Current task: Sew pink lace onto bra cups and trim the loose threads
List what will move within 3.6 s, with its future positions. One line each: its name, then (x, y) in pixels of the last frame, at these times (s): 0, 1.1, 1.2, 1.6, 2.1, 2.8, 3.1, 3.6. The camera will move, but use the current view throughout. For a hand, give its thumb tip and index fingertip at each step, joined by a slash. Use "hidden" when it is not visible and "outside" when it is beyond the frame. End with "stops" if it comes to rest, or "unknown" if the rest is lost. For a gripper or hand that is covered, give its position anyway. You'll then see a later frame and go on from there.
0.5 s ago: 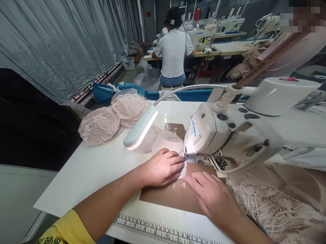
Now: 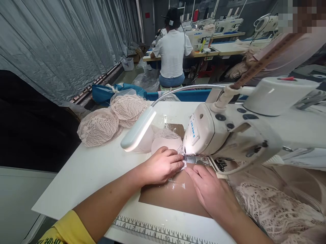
pink lace bra cup: (167, 144) (169, 160) (168, 159) (164, 158) (163, 158) (166, 157) (161, 155) (161, 152)
left hand: (179, 169)/(186, 165) (178, 176)/(175, 166) (180, 178)/(177, 167) (184, 182)/(187, 166) (175, 175)/(173, 180) (176, 178)/(171, 177) (175, 180)/(181, 177) (177, 176)/(187, 171)
right hand: (199, 177)/(186, 168) (197, 175)/(187, 167) (196, 175)/(186, 168) (200, 177)/(187, 169) (197, 174)/(187, 166) (191, 180)/(188, 182) (195, 186)/(189, 186) (194, 183)/(189, 182)

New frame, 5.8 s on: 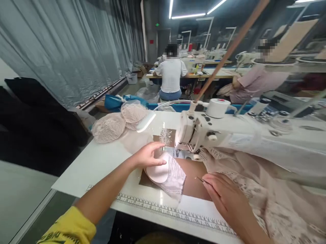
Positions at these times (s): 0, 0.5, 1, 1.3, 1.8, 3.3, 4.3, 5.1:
pink lace bra cup: (166, 174) (161, 181) (160, 182) (160, 178) (160, 183) (164, 186) (160, 189) (162, 192)
small dark metal thread snips: (203, 180) (193, 171) (183, 163) (180, 161) (180, 168) (180, 170) (178, 161) (175, 168)
left hand: (165, 165)/(167, 148) (167, 167)/(167, 164) (170, 168)/(172, 167) (169, 165)/(170, 165) (170, 169)/(173, 168) (159, 173)/(165, 166) (167, 172)/(168, 173) (168, 174)/(166, 177)
right hand: (208, 184)/(203, 183) (182, 172)/(181, 170) (176, 160)/(181, 171) (179, 162)/(175, 162) (173, 168)/(171, 168) (172, 169)/(174, 174) (176, 162)/(173, 165) (168, 169)/(167, 169)

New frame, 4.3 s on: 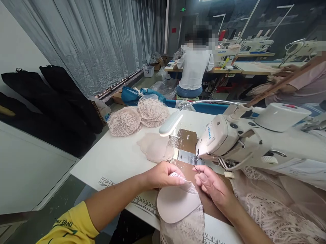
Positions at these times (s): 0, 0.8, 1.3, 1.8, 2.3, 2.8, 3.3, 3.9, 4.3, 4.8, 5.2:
pink lace bra cup: (180, 207) (181, 211) (174, 201) (207, 224) stops
pink lace bra cup: (155, 147) (155, 147) (162, 151) (165, 180) (168, 183) (171, 186) (172, 189) (166, 184) (173, 189) (176, 188) (177, 190)
small dark metal thread snips: (200, 172) (195, 179) (173, 203) (203, 181) (198, 175) (196, 174) (194, 176) (194, 174) (199, 178) (194, 175) (195, 175)
left hand: (187, 184)/(185, 183) (187, 186)/(183, 187) (167, 152)/(168, 142) (177, 160)/(175, 163) (185, 177)/(184, 168) (190, 176)/(190, 177) (191, 182)/(189, 183) (170, 171)/(174, 165) (185, 180)/(183, 176) (189, 176)/(186, 178) (190, 181)/(187, 181)
right hand: (198, 173)/(191, 174) (187, 179)/(185, 178) (182, 201)/(170, 198) (191, 176)/(196, 181) (189, 172)/(189, 181) (197, 175)/(190, 170) (191, 175)/(189, 177) (188, 175)/(187, 183) (190, 175)/(187, 176) (193, 176)/(189, 174) (192, 175)/(189, 174)

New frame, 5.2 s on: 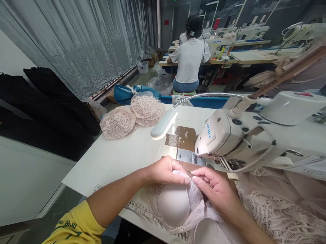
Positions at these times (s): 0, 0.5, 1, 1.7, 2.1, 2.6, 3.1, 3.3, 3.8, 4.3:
pink lace bra cup: (174, 203) (178, 199) (181, 192) (185, 186) (183, 185) (182, 203) (181, 203) (182, 202) (185, 204) (186, 207)
small dark metal thread snips: (195, 176) (200, 177) (209, 181) (205, 185) (208, 183) (210, 189) (207, 189) (208, 189) (202, 186) (201, 185)
left hand: (190, 184)/(187, 184) (175, 182)/(173, 178) (173, 163)/(167, 163) (191, 170)/(189, 161) (189, 168)/(185, 163) (189, 190)/(186, 181) (188, 184)/(179, 176) (189, 181)/(183, 181) (188, 179)/(187, 183) (189, 179)/(190, 184)
right hand: (192, 177)/(189, 175) (191, 175)/(193, 182) (199, 177)/(207, 189) (209, 187)/(194, 173) (207, 182)/(197, 169) (198, 184)/(191, 174) (199, 185)/(192, 170) (200, 183)/(194, 169) (202, 189)/(195, 170) (199, 187)/(195, 171)

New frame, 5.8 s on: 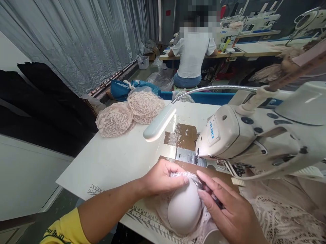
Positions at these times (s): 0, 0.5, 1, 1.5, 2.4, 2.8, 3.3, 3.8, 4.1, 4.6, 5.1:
pink lace bra cup: (182, 207) (183, 208) (183, 210) (183, 208) (184, 217) (181, 216) (178, 220) (173, 216) (171, 220) (171, 215) (177, 207)
small dark metal thread snips: (208, 191) (204, 188) (204, 191) (207, 190) (205, 192) (203, 192) (202, 195) (208, 192) (197, 187) hidden hidden
left hand: (191, 179)/(190, 183) (190, 179)/(193, 183) (192, 182)/(189, 187) (190, 180)/(186, 182) (194, 191)/(185, 185) (180, 170)/(169, 165) (186, 188)/(177, 186) (181, 179)/(173, 183) (180, 179)/(174, 184) (177, 169)/(183, 166) (171, 183)/(168, 184)
right hand: (203, 190)/(197, 171) (201, 189)/(196, 171) (203, 193)/(196, 175) (204, 189)/(196, 175) (195, 187)/(195, 185) (193, 188)/(201, 200) (191, 192)/(194, 200) (199, 192)/(193, 181) (188, 185)/(182, 178) (178, 182)/(175, 177) (209, 187)/(200, 177)

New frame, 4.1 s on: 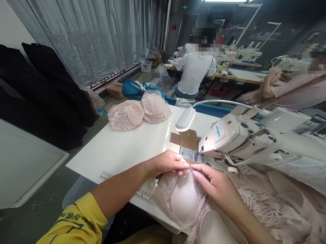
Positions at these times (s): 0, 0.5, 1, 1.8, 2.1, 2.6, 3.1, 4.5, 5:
pink lace bra cup: (182, 198) (181, 195) (183, 192) (185, 175) (188, 180) (187, 173) (185, 166) (185, 162) (184, 159)
left hand: (193, 166)/(185, 171) (189, 159)/(191, 159) (179, 173)/(176, 173) (188, 148)/(188, 149) (198, 174)/(197, 162) (194, 169)/(197, 156) (174, 148)/(169, 152) (187, 159)/(184, 156) (183, 155)/(182, 151)
right hand: (196, 172)/(189, 168) (188, 171)/(183, 168) (208, 177)/(201, 170) (201, 181)/(207, 188) (200, 179)/(198, 168) (200, 176)/(197, 165) (202, 180)/(198, 181) (210, 177)/(196, 166) (211, 173)/(200, 164)

